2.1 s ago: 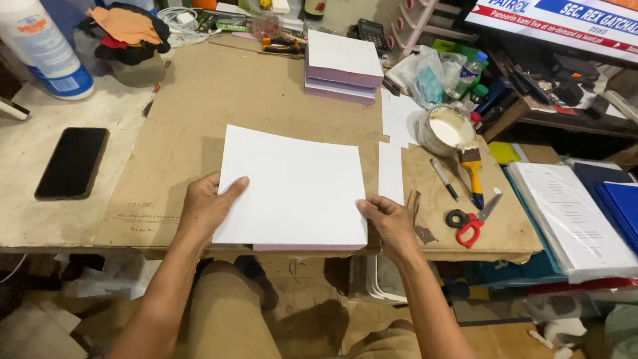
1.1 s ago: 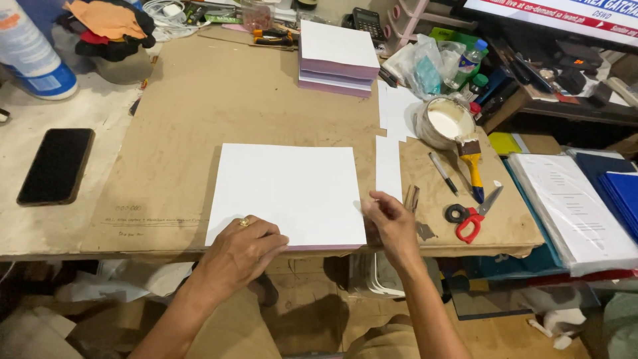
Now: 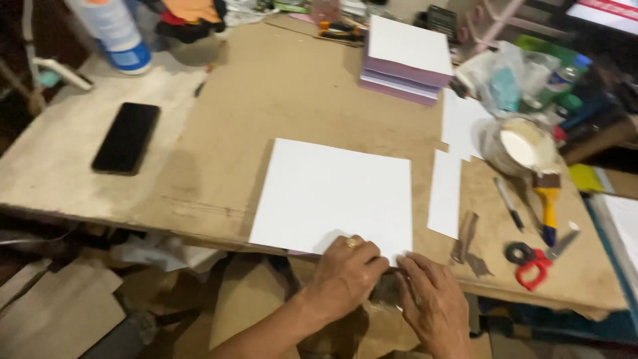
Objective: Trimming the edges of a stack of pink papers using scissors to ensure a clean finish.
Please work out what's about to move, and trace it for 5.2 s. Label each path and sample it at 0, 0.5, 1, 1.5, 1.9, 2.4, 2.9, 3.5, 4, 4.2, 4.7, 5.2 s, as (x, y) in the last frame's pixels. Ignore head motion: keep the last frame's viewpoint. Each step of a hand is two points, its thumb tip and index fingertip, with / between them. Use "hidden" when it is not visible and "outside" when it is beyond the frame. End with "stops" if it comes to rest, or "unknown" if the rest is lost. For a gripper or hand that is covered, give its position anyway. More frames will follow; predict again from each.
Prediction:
pink paper stack with white cover: (337, 201) (336, 202) (331, 203) (331, 202) (338, 181) stops
brown wooden folding stick: (465, 237) (465, 237) (465, 237) (465, 237) (477, 247) (332, 222) (347, 227) (293, 223) (340, 221) (419, 245) (410, 240) (457, 223)
left hand: (373, 260)/(377, 267) (287, 251)/(295, 251) (305, 252)/(323, 257) (322, 249)/(350, 248) (339, 238)/(354, 218) (307, 218)/(324, 193) (282, 215)/(301, 181) (292, 191)/(300, 190) (299, 214)/(310, 176) (299, 213)/(309, 177) (304, 218)/(309, 176) (363, 237)/(363, 234)
right hand: (405, 274)/(400, 259) (403, 271)/(398, 258) (360, 269)/(357, 256) (456, 240)/(476, 237) (470, 256)/(470, 256) (338, 270)/(341, 222) (337, 254)/(353, 220) (293, 257)/(302, 223) (334, 253)/(345, 222) (411, 264)/(424, 241) (400, 262)/(410, 232) (432, 246)/(432, 232)

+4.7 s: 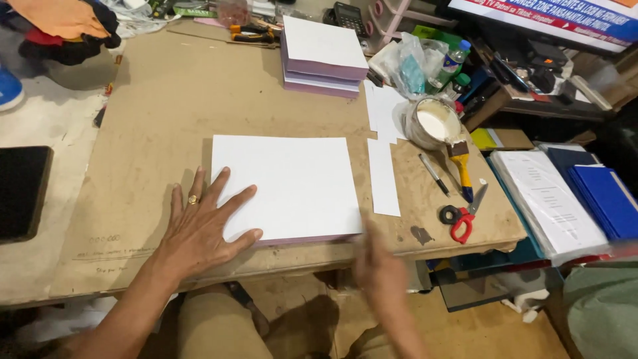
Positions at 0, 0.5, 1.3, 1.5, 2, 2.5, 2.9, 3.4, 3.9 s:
brown wooden folding stick: (364, 227) (400, 203) (404, 220) (404, 220) (408, 212) (415, 222) (303, 233) (424, 208) (401, 228)
left hand: (259, 233)/(254, 188) (321, 235)/(320, 233) (262, 246)/(265, 241) (264, 243)/(267, 237) (263, 246)/(263, 237) (266, 249)/(258, 240) (264, 249)/(266, 236) stops
right hand: (359, 250)/(362, 219) (383, 228)/(380, 215) (310, 248)/(308, 237) (285, 244)/(286, 236) (400, 228)/(397, 226) (404, 234)/(399, 229) (305, 262)/(305, 220) (389, 228)/(403, 206) (343, 240)/(339, 234)

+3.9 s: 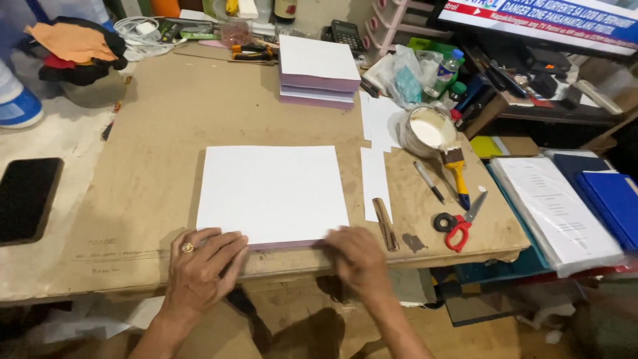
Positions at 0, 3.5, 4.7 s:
pink paper stack with white cover: (272, 194) (210, 273) (293, 256)
red-handled scissors: (460, 224) (383, 351) hidden
left hand: (244, 251)/(246, 242) (245, 327)/(231, 310) (327, 288)/(326, 298)
right hand: (325, 245)/(320, 239) (373, 353)/(373, 341) unknown

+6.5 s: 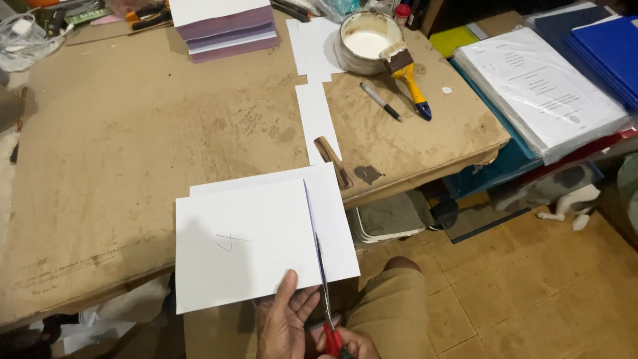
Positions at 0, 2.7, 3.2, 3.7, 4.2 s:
pink paper stack with white cover: (249, 243) hidden hidden (234, 231) (202, 146)
red-handled scissors: (329, 321) (334, 297) (338, 293) (318, 228) (294, 178)
wide white paper offcut: hidden hidden hidden (312, 184) (324, 102)
right hand: (352, 341)/(322, 349) (319, 326)/(317, 307) (326, 320)/(322, 304) (297, 248)/(297, 236) (281, 193)/(283, 200)

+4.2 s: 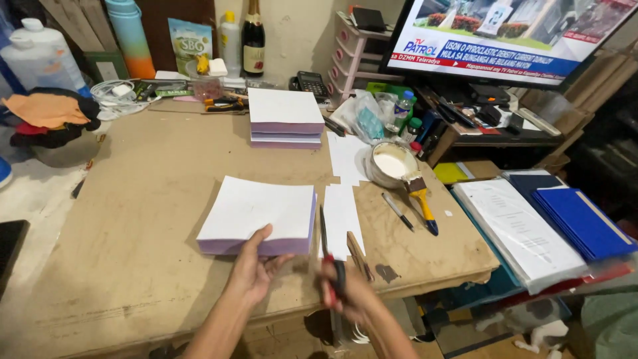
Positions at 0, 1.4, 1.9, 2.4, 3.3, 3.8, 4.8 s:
pink paper stack with white cover: (259, 215) (216, 307) (221, 308) (270, 294) (278, 302) (276, 302) (271, 337)
red-handled scissors: (328, 259) hidden hidden outside outside outside outside
left hand: (273, 227)/(267, 227) (202, 358)/(227, 332) (239, 350)/(235, 333) (299, 343)/(289, 327) (305, 351)/(304, 356) (304, 350)/(303, 356) outside

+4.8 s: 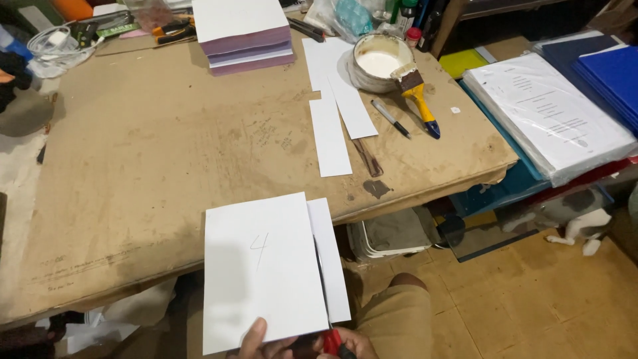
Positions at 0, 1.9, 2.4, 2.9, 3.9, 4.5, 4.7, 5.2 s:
pink paper stack with white cover: (263, 269) hidden hidden hidden (263, 234) stops
red-handled scissors: (331, 334) (335, 332) (331, 323) (367, 308) (343, 323) (339, 317) (337, 323) (330, 317)
right hand: (317, 356)/(317, 346) (332, 358)/(321, 339) (317, 345)/(313, 331) (364, 323)/(354, 323) (341, 354)/(330, 351) (331, 344)/(323, 339) (321, 349)/(326, 343) (316, 345)/(320, 336)

